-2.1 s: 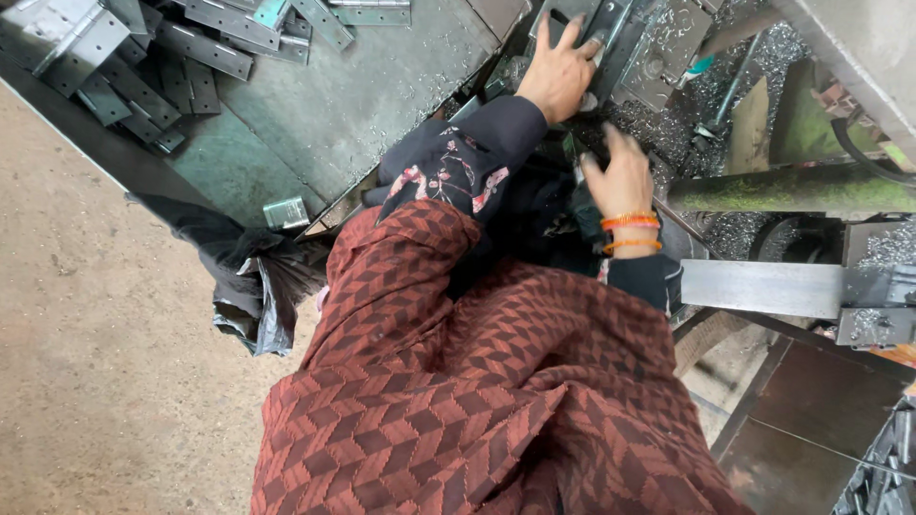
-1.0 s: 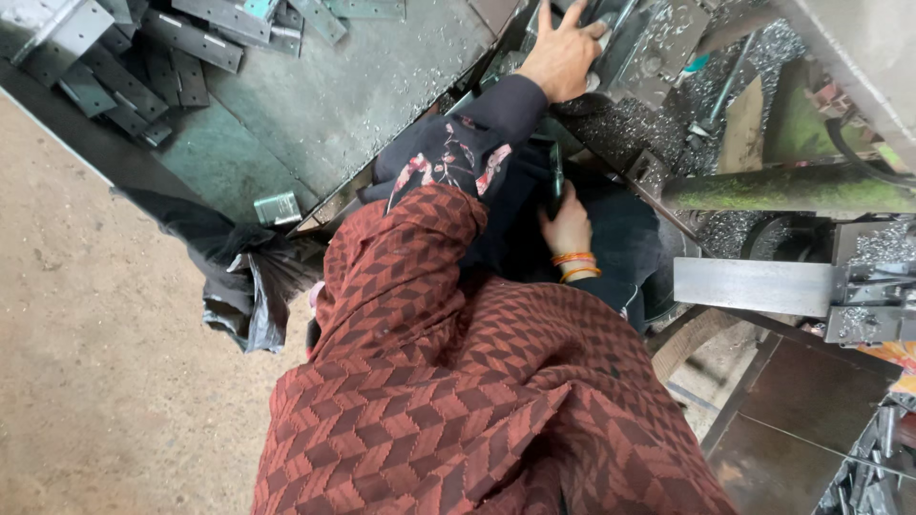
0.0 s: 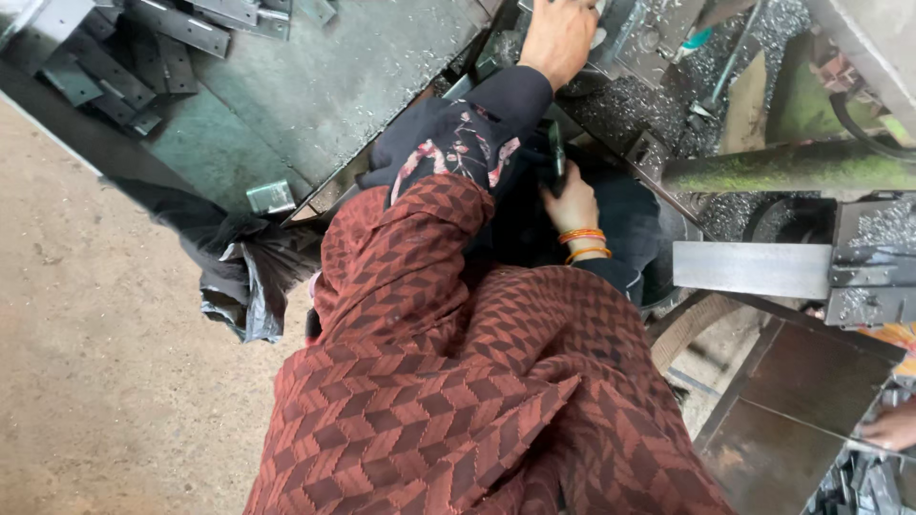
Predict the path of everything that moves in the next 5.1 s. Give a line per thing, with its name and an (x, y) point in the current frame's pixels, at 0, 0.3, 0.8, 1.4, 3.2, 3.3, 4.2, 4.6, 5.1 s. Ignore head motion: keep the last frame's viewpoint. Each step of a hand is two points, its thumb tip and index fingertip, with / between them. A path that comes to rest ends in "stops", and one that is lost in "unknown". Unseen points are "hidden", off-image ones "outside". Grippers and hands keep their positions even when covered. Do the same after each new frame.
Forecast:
bent green metal lever handle: (555, 146) (561, 142) (559, 143) (554, 148) (531, 113) (532, 116) (540, 118) (548, 120) (560, 135)
steel hinge with holes: hidden hidden hidden hidden hidden hidden (371, 102) (389, 28) (612, 41)
left hand: (602, 27)/(590, 16) (592, 32)/(589, 21) (582, 26)/(584, 12) (604, 21)/(598, 12) unknown

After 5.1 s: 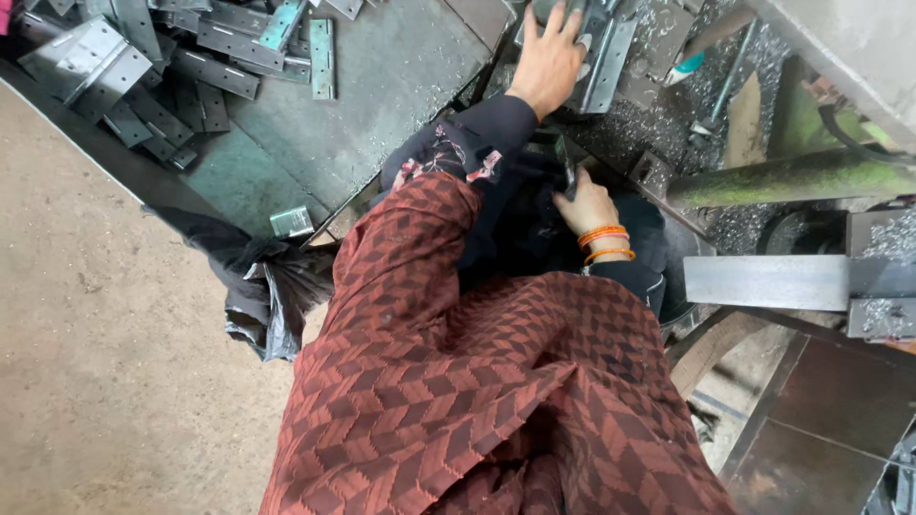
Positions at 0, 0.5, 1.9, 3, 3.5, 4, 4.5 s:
bent green metal lever handle: (563, 150) (566, 153) (562, 160) (554, 171) (558, 157) (549, 167) (547, 169)
steel hinge with holes: (607, 63) (613, 58) (599, 44) (604, 36) (606, 34) (600, 40) (611, 38)
left hand: (566, 61)/(574, 44) (584, 103)/(600, 74) (573, 83)/(571, 70) (579, 61)/(577, 49) (582, 49)/(583, 39) (578, 62)/(581, 35) (590, 34)/(592, 24)
right hand: (555, 194)/(584, 163) (555, 192)/(580, 161) (551, 200)/(573, 172) (533, 210)/(557, 184) (552, 198)/(574, 172) (538, 207)/(563, 178) (535, 211)/(561, 182)

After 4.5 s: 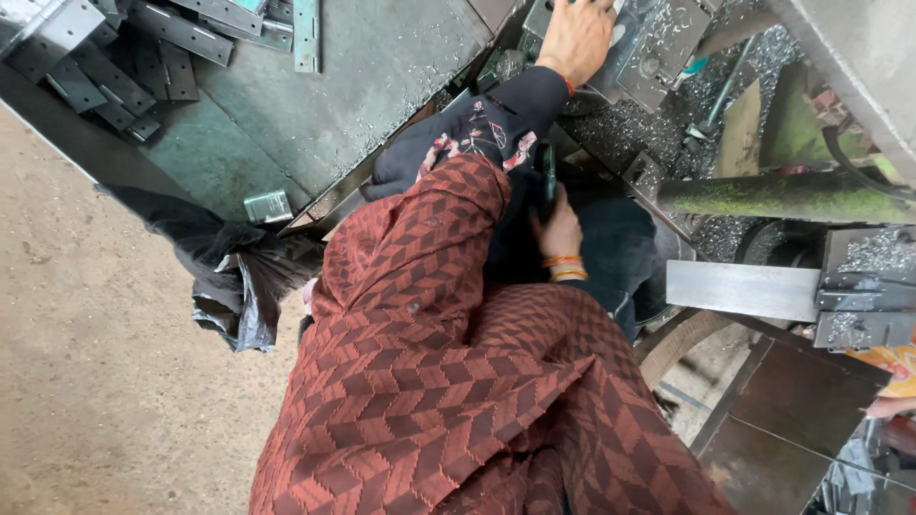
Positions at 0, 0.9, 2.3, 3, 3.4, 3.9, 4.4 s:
bent green metal lever handle: (548, 166) (568, 144) (561, 121) (572, 148) (572, 154) (560, 169) (546, 169)
steel hinge with holes: (624, 31) (613, 41) (605, 54) (618, 50) (619, 54) (620, 48) (609, 43)
left hand: (602, 26)/(605, 16) (571, 91)/(563, 81) (574, 36)/(576, 11) (576, 90)/(582, 58) (581, 89)/(596, 41) (582, 75)/(578, 64) (582, 47)/(584, 28)
right hand: (534, 208)/(562, 179) (558, 184)/(586, 156) (611, 115)/(622, 92) (563, 191)/(596, 158) (560, 201)/(588, 169) (543, 210)/(571, 181) (529, 206)/(556, 181)

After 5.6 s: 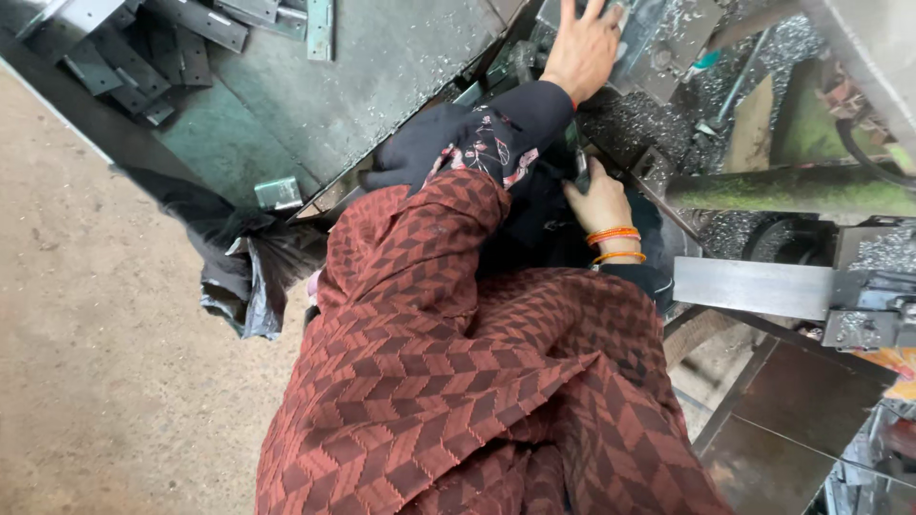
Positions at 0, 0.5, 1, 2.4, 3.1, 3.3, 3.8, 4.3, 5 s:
bent green metal lever handle: (577, 147) (561, 162) (547, 131) (570, 130) (573, 146) (575, 152) (558, 161) (549, 169) (557, 158)
steel hinge with holes: (321, 23) (321, 23) (321, 23) outside (614, 40) (629, 40) (623, 31) (615, 37) (633, 33)
left hand: (609, 43)/(609, 27) (621, 22)/(612, 12) (382, 31)/(369, 21) (522, 32)/outside (580, 99)/(589, 81) (591, 80)/(609, 60) (601, 79)/(599, 49) (591, 57)/(595, 38) (614, 31)/(615, 18)
right hand: (564, 188)/(592, 161) (540, 201)/(567, 176) (559, 187)/(580, 171) (563, 186)/(586, 167) (560, 191)/(588, 161) (560, 196)/(588, 165) (542, 202)/(568, 176) (535, 205)/(561, 181) (541, 201)/(571, 173)

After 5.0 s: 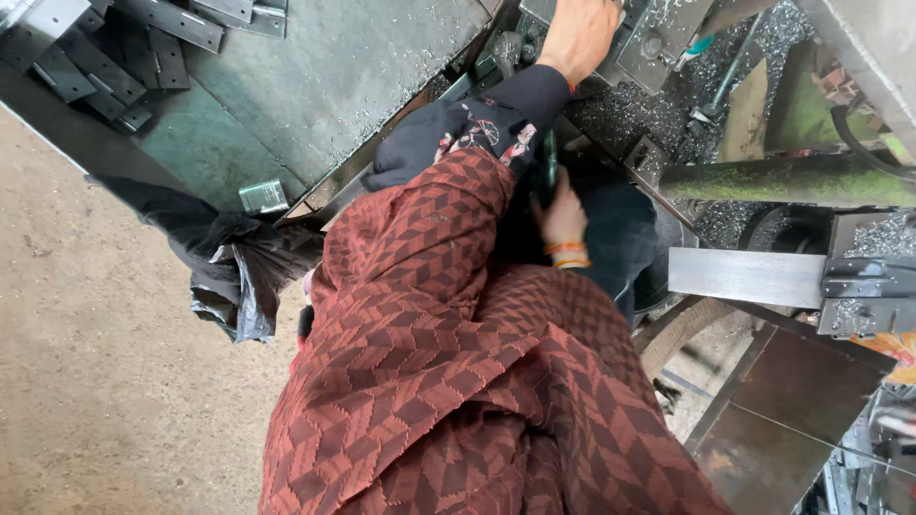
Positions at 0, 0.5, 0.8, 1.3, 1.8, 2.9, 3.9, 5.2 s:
bent green metal lever handle: (550, 152) (560, 144) (545, 160) (556, 147) (565, 142) (562, 135) (563, 159) (551, 160)
steel hinge with holes: (624, 20) (616, 26) (615, 26) (613, 24) (608, 39) (612, 33) (628, 29) (624, 25)
right hand: (535, 196)/(565, 166) (555, 186)/(582, 159) (532, 199)/(561, 170) (545, 191)/(571, 162) (553, 182)/(580, 153) (585, 105)/(589, 75) (542, 198)/(570, 166) (528, 201)/(556, 174)

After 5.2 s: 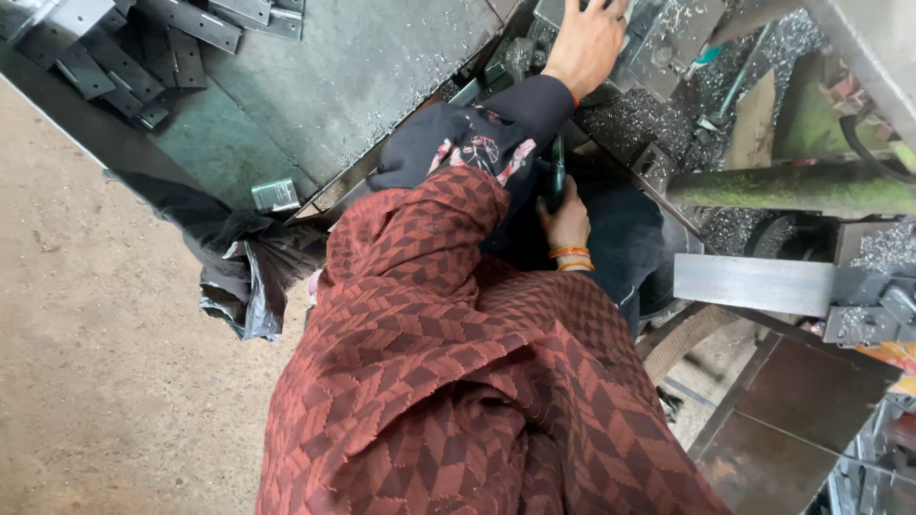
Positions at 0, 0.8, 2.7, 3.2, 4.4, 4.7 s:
bent green metal lever handle: (557, 162) (554, 168) (516, 130) (520, 117) (564, 130) (561, 136)
steel hinge with holes: hidden hidden (282, 53) (341, 89) (650, 36) (601, 44)
steel hinge with holes: hidden hidden (295, 39) (360, 84) stops
steel hinge with holes: hidden hidden (309, 16) (362, 58) (385, 53) (385, 53)
left hand: (609, 35)/(610, 19) (618, 32)/(609, 12) (288, 56)/(262, 37) (333, 79)/(314, 48) (597, 94)/(630, 85) (541, 77)/(577, 54)
right hand: (533, 202)/(562, 176) (535, 205)/(563, 179) (525, 193)/(548, 164) (529, 177)/(550, 154) (552, 183)/(578, 158) (548, 184)/(578, 155)

